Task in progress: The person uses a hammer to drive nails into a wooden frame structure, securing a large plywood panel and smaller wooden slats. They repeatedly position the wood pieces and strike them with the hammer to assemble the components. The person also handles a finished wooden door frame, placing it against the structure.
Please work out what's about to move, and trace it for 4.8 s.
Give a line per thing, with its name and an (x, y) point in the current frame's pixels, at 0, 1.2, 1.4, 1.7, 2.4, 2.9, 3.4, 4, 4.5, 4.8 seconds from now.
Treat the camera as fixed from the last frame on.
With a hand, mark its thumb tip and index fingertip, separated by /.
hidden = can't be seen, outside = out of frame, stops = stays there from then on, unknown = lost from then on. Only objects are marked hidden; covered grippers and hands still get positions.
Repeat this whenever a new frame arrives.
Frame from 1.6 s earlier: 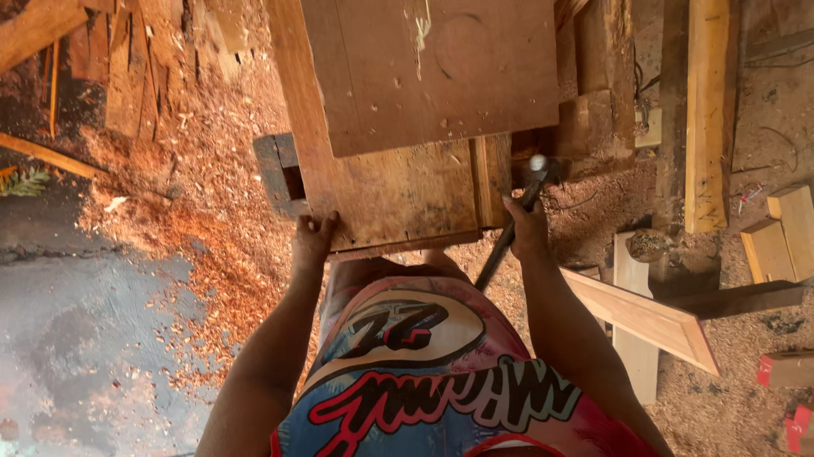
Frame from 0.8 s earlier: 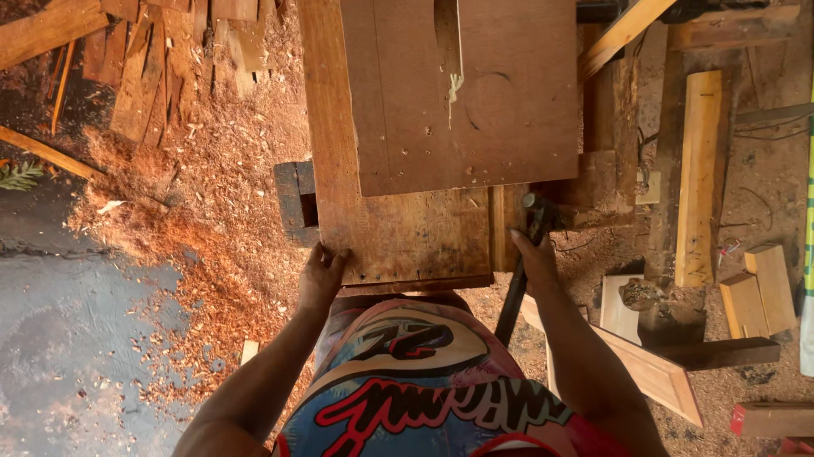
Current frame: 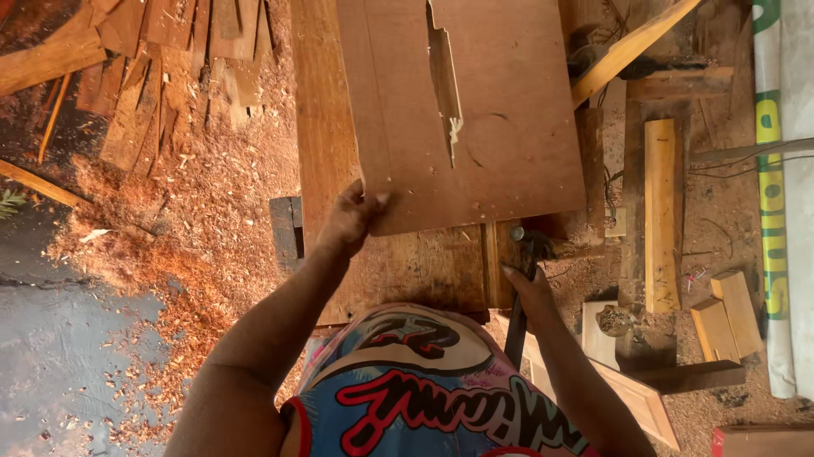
claw hammer with dark handle: (521, 294) (519, 292) (520, 291) (519, 290) (519, 282) (527, 295) (513, 367) (396, 394) (418, 364) (389, 346)
brown plywood sheet with slot: (458, 95) outside outside outside (562, 4) hidden hidden hidden hidden hidden
left hand: (383, 189)/(388, 181) outside outside outside (339, 272)/(330, 268) (350, 261)/(346, 258) (366, 223)/(369, 221) (335, 197)/(344, 201) (293, 214)/(306, 215) (317, 223)/(327, 227)
right hand: (508, 269)/(513, 264) (506, 271)/(509, 264) (507, 270)/(507, 262) (503, 270)/(505, 266) (508, 262)/(509, 255) (518, 256)/(524, 248) (511, 339)/(529, 341) (386, 376)/(391, 381) (406, 356)/(405, 360) (390, 345)/(387, 340)

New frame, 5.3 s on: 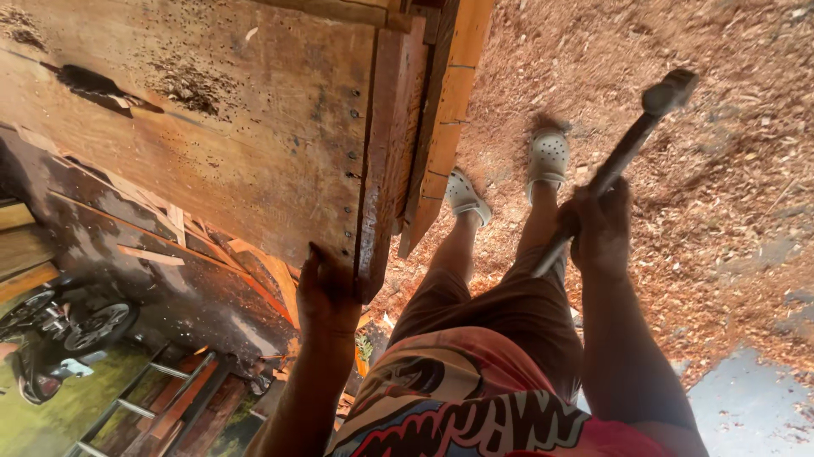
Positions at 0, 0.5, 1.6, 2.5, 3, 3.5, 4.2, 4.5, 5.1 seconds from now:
claw hammer with dark handle: (610, 171) (577, 145) (482, 168) (562, 202) (531, 184) (554, 198) (502, 227) (556, 184) (511, 211)
left hand: (308, 253)/(319, 252) (303, 249)/(312, 240) (308, 249)/(320, 240) (243, 293)/(247, 279) (265, 276)/(270, 257) (361, 198)/(369, 181) (367, 190)/(375, 167) (364, 187)/(377, 170) (370, 188)/(384, 169)
right hand: (578, 196)/(582, 180) (563, 149)/(551, 154) (477, 160)/(479, 151) (544, 194)/(555, 191) (527, 187)/(527, 178) (574, 191)/(546, 191) (501, 213)/(487, 215) (554, 179)/(539, 175) (551, 187)/(533, 192)

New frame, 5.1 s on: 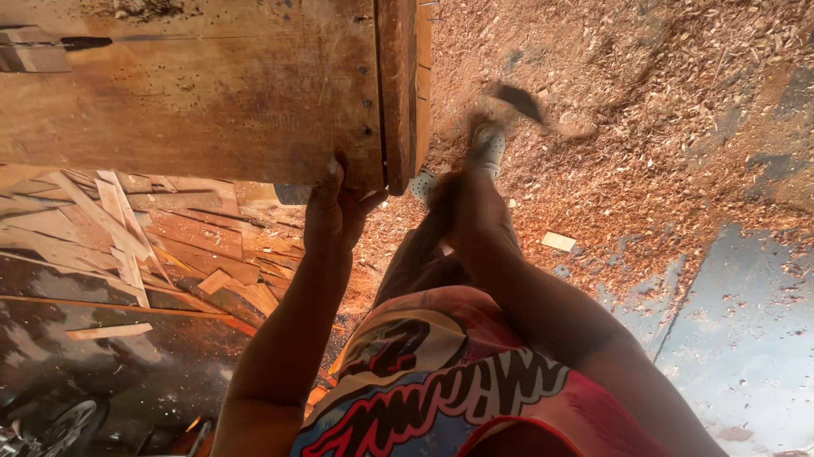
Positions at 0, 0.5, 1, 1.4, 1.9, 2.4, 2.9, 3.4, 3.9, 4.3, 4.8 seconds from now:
claw hammer with dark handle: (471, 178) (535, 162) (528, 146) (504, 174) (554, 128) (541, 164) (550, 161) (570, 142) (556, 126) (462, 136) (476, 134)
left hand: (330, 167)/(344, 152) (347, 213)/(356, 196) (370, 46)/outside (365, 60)/outside (371, 60)/outside (368, 55)/outside (359, 56)/outside (354, 62)/outside (357, 59)/outside (364, 56)/outside (360, 62)/outside
right hand: (501, 148)/(488, 158) (520, 184)/(530, 160) (513, 168)/(517, 158) (516, 202)/(518, 186) (536, 149)/(533, 133) (534, 163)/(539, 156) (543, 151)/(532, 153) (564, 133)/(557, 139) (550, 115)/(540, 117) (469, 130)/(463, 132) (475, 118)/(475, 127)

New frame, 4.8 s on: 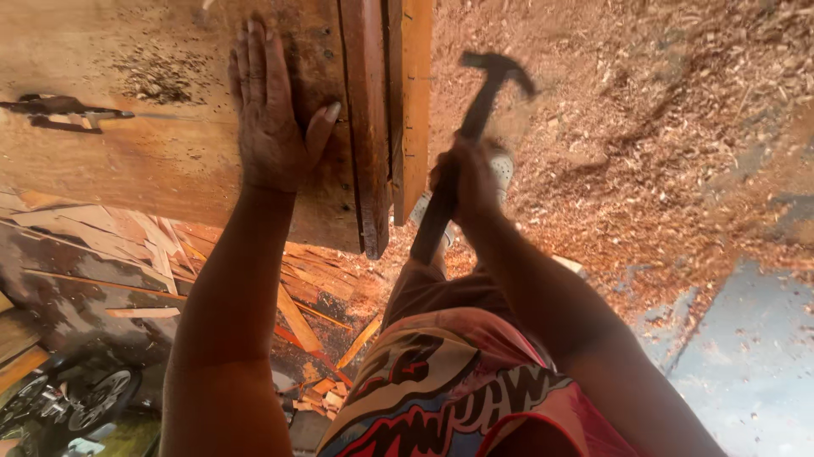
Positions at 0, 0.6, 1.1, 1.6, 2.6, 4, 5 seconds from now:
claw hammer with dark handle: (460, 155) (555, 61) (562, 62) (558, 111) (498, 91) outside (362, 182)
left hand: (333, 98)/(266, 32) (346, 106)/(281, 36) (347, 115)/(284, 43) (345, 118)/(281, 51) (219, 135)/(177, 93) (321, 307)/(312, 292) (82, 90)/(112, 91)
right hand: (458, 140)/(459, 146) (535, 77)/(533, 66) (548, 71)/(531, 61) (552, 112)/(544, 115) (498, 131)/(492, 71) outside (367, 205)/(342, 169)

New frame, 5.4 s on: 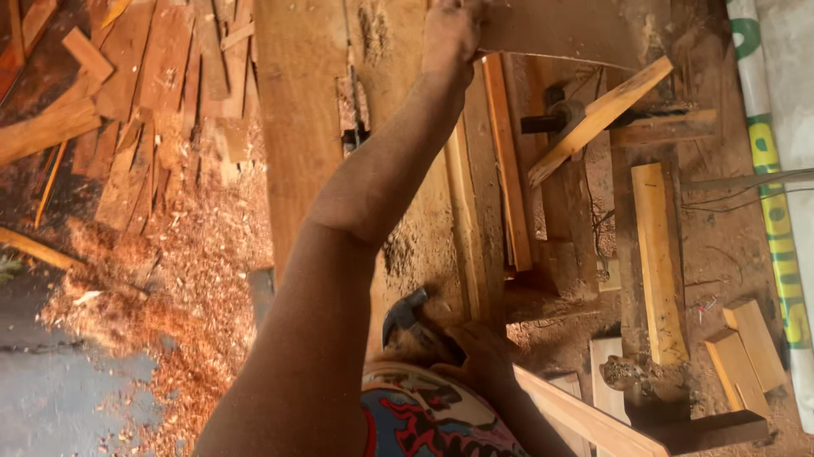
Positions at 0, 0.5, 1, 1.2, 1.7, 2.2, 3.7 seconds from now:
claw hammer with dark handle: (445, 349) (455, 335) (456, 453) outside (330, 412) (339, 303) outside
brown plywood sheet with slot: (560, 15) (397, 27) (543, 160) (530, 172) (516, 184) stops
left hand: (477, 9)/(476, 5) (187, 120)/(175, 99) (391, 316)/(408, 299) (397, 340)/(412, 330) (181, 350)/(190, 341) (130, 328)/(132, 322) (192, 142)/(187, 145)
right hand: (438, 371)/(453, 332) (470, 385)/(493, 352) outside outside (311, 410)/(312, 411) (342, 289)/(358, 281) outside

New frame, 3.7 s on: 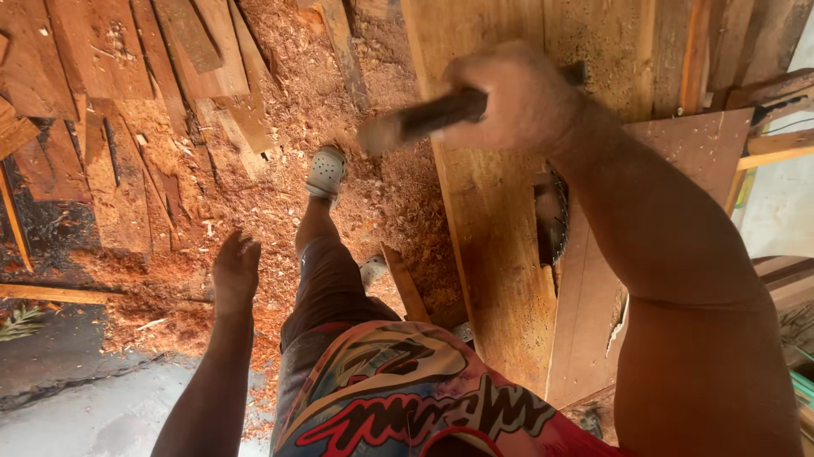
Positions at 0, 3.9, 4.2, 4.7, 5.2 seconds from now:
claw hammer with dark handle: (477, 104) (544, 128) (513, 150) (543, 128) (527, 163)
left hand: (259, 240)/(236, 224) (549, 161)/(574, 154) (523, 275)/(534, 263) (327, 257)/(321, 224) (295, 245)/(281, 224)

